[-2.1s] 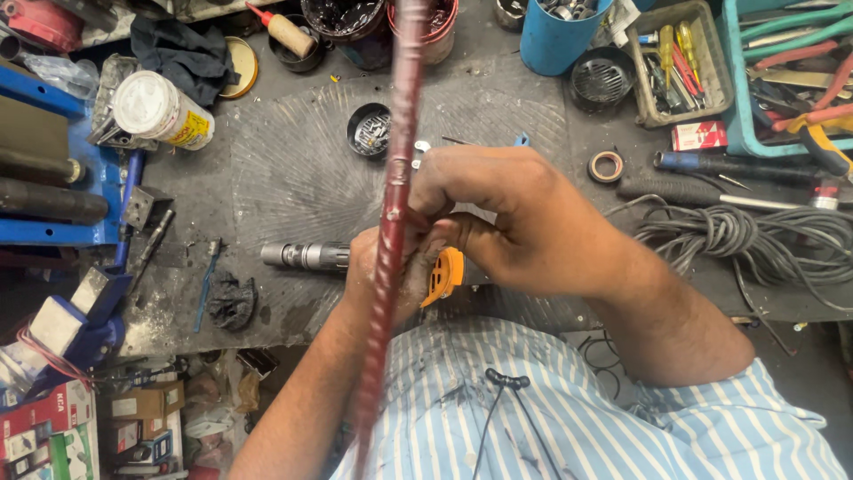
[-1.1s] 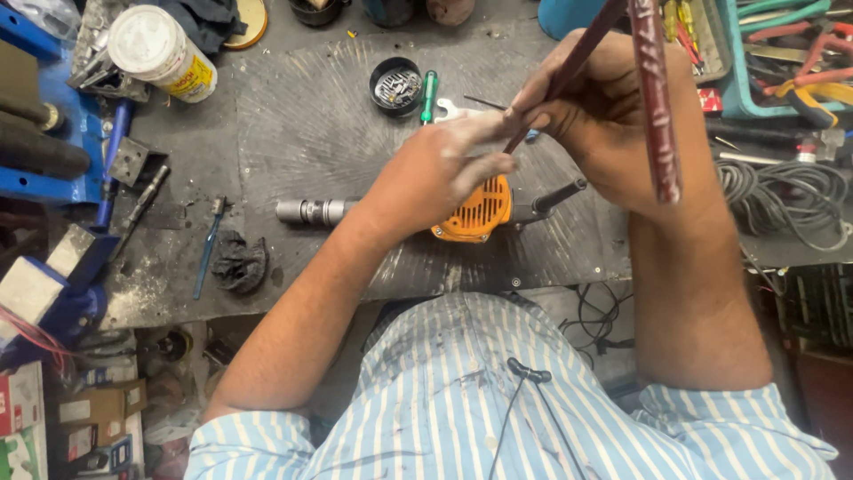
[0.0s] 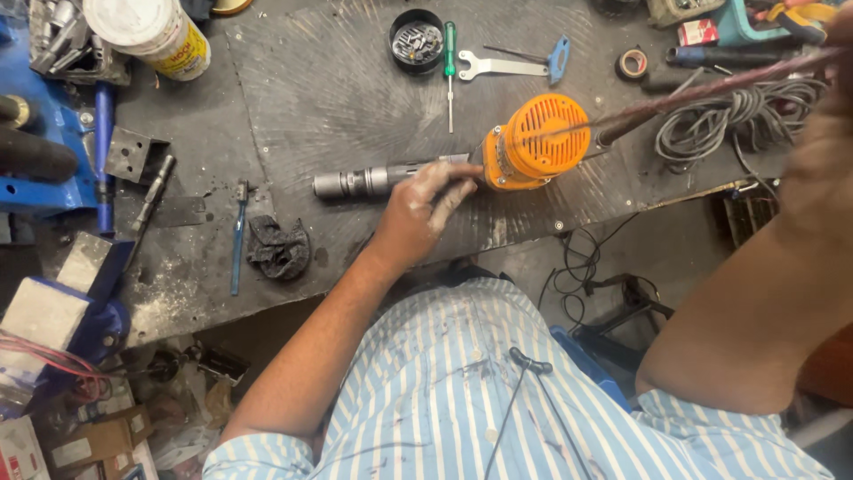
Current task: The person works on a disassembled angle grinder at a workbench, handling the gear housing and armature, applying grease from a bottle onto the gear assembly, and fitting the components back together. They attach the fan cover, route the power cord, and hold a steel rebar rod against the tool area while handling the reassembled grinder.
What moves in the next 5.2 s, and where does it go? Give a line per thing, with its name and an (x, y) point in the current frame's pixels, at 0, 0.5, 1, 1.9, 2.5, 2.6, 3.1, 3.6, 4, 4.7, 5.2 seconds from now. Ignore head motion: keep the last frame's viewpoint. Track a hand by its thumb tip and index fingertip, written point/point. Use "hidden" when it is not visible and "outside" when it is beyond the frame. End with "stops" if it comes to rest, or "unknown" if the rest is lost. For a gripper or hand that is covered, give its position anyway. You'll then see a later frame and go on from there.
dark red rebar T-handle wrench: (760, 76) (608, 46) (583, 158) (644, 47) (713, 29) (814, 63) outside (576, 61) (601, 41) (724, 24) (690, 37)
orange corded power tool: (522, 151) (522, 151) (522, 151) (522, 151) (546, 146) (540, 149) (509, 140) (520, 146) (514, 169) (536, 144) (524, 159)
left hand: (471, 190)/(477, 170) (527, 172)/(544, 141) (517, 191)/(533, 165) (562, 160)/(590, 129) (790, 222)/outside (810, 162)/outside outside/(747, 28) (649, 106)/(625, 46) (644, 84)/(640, 42) (743, 89)/(697, 51) (740, 102)/(703, 63)
right hand: (754, 48)/(757, 43) (582, 122)/(558, 110) (583, 190)/(553, 168) (619, 127)/(623, 93) (600, 134)/(639, 40) (590, 139)/(616, 52) (540, 168)/(536, 111) (554, 175)/(561, 99) (557, 157)/(545, 111) (573, 142)/(571, 99) (563, 140)/(572, 114)

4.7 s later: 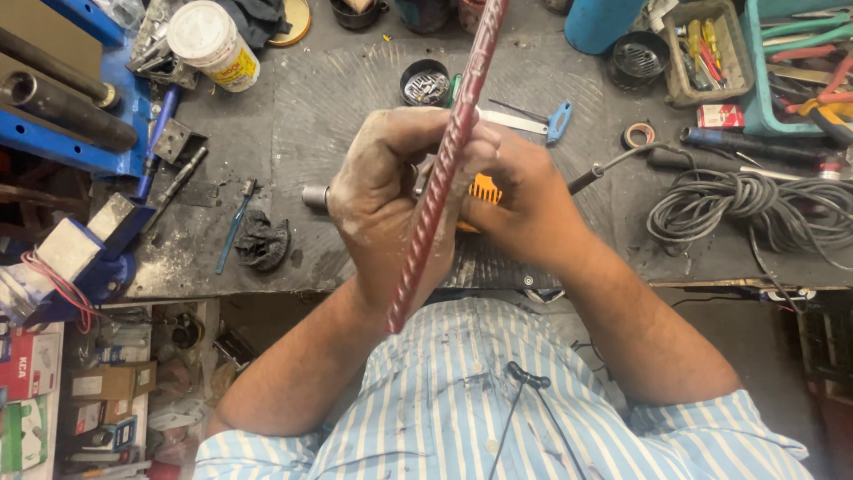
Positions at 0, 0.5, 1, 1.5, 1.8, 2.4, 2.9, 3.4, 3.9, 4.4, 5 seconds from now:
dark red rebar T-handle wrench: (468, 100) (431, 107) (444, 99) (392, 106) (427, 128) (431, 123) (439, 114) (438, 120) (439, 105) (559, 68) (529, 265)
orange corded power tool: (480, 197) (470, 210) (466, 216) (469, 208) (466, 221) (465, 219) (476, 202) (445, 212) (476, 207) (485, 200) (497, 191)
left hand: (485, 159)/(461, 121) (473, 169)/(472, 133) (443, 152)/(458, 94) (462, 156)/(455, 119) (488, 187)/(502, 137) (448, 169)/(454, 122) (479, 188)/(477, 157) (501, 202)/(354, 112) (473, 68)/(468, 119) (454, 163)/(427, 82) (527, 324)/(544, 225)
right hand: (444, 192)/(442, 154) (439, 189)/(447, 168) (453, 195)/(448, 177) (449, 215)/(442, 166) (458, 205)/(437, 175) (451, 208)/(430, 169) (447, 215)/(449, 165) (442, 202)/(444, 147) (465, 181)/(463, 165) (474, 180)/(470, 149) (474, 191)/(469, 164)

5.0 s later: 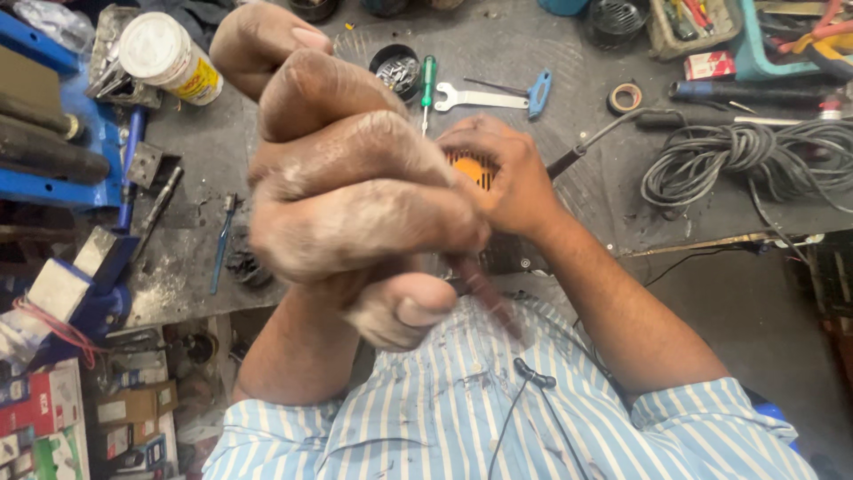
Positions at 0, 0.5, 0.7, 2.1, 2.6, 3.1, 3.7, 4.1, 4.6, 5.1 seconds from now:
dark red rebar T-handle wrench: (469, 273) (476, 25) (527, 111) hidden hidden hidden (456, 184) (428, 198) (207, 160) (151, 220)
orange corded power tool: (469, 173) (459, 201) (457, 218) (456, 184) (459, 197) (466, 207) (495, 216) (476, 210) (440, 217) (430, 260)
left hand: (462, 346)/(489, 222) (313, 310)/(337, 288) (315, 310)/(342, 286) unknown
right hand: (445, 176)/(437, 148) (446, 195)/(443, 169) (449, 204)/(452, 176) (448, 94)/(438, 97) (452, 158)/(445, 128) (469, 182)/(453, 150) (492, 157)/(475, 133) (477, 170)/(464, 148) (519, 243)/(551, 209) (491, 269)/(491, 243)

